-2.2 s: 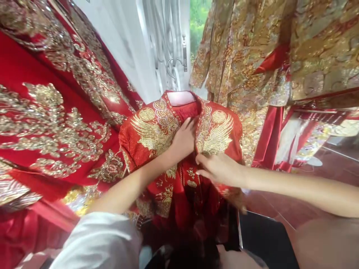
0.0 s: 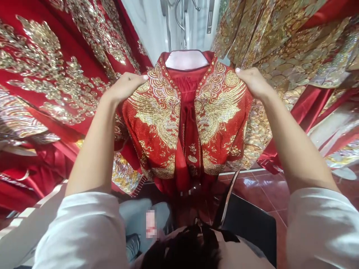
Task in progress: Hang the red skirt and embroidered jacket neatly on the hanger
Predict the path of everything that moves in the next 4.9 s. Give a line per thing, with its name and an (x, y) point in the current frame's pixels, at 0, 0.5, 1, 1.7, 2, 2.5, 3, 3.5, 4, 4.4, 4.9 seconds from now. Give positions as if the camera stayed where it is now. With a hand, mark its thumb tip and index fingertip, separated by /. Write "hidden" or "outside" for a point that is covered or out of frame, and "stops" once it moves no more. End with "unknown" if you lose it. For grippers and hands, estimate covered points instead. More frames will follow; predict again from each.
red jacket with gold embroidery: (187, 116) (189, 116) (190, 123) (191, 113) (188, 121) (189, 114) (191, 111) (192, 115) stops
right hand: (234, 70)/(235, 84) (213, 47)/(224, 61) (234, 84)/(232, 76) (217, 154)/(212, 153) (196, 154)/(192, 153) (203, 173)/(206, 170) (208, 168)/(211, 166) (192, 175)/(196, 173) (194, 180)/(197, 174) (195, 181)/(197, 172) (188, 177)/(193, 174)

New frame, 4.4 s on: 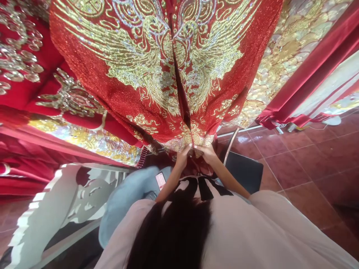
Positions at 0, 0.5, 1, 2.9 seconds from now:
red jacket with gold embroidery: (177, 71) (180, 70) (185, 69) (179, 75)
left hand: (191, 145)/(189, 142) (186, 146)/(185, 142) (184, 146)/(183, 145) (186, 138)/(186, 140)
right hand: (194, 148)/(196, 139) (187, 144)/(192, 141) (185, 151)/(188, 153) (180, 112)/(179, 113)

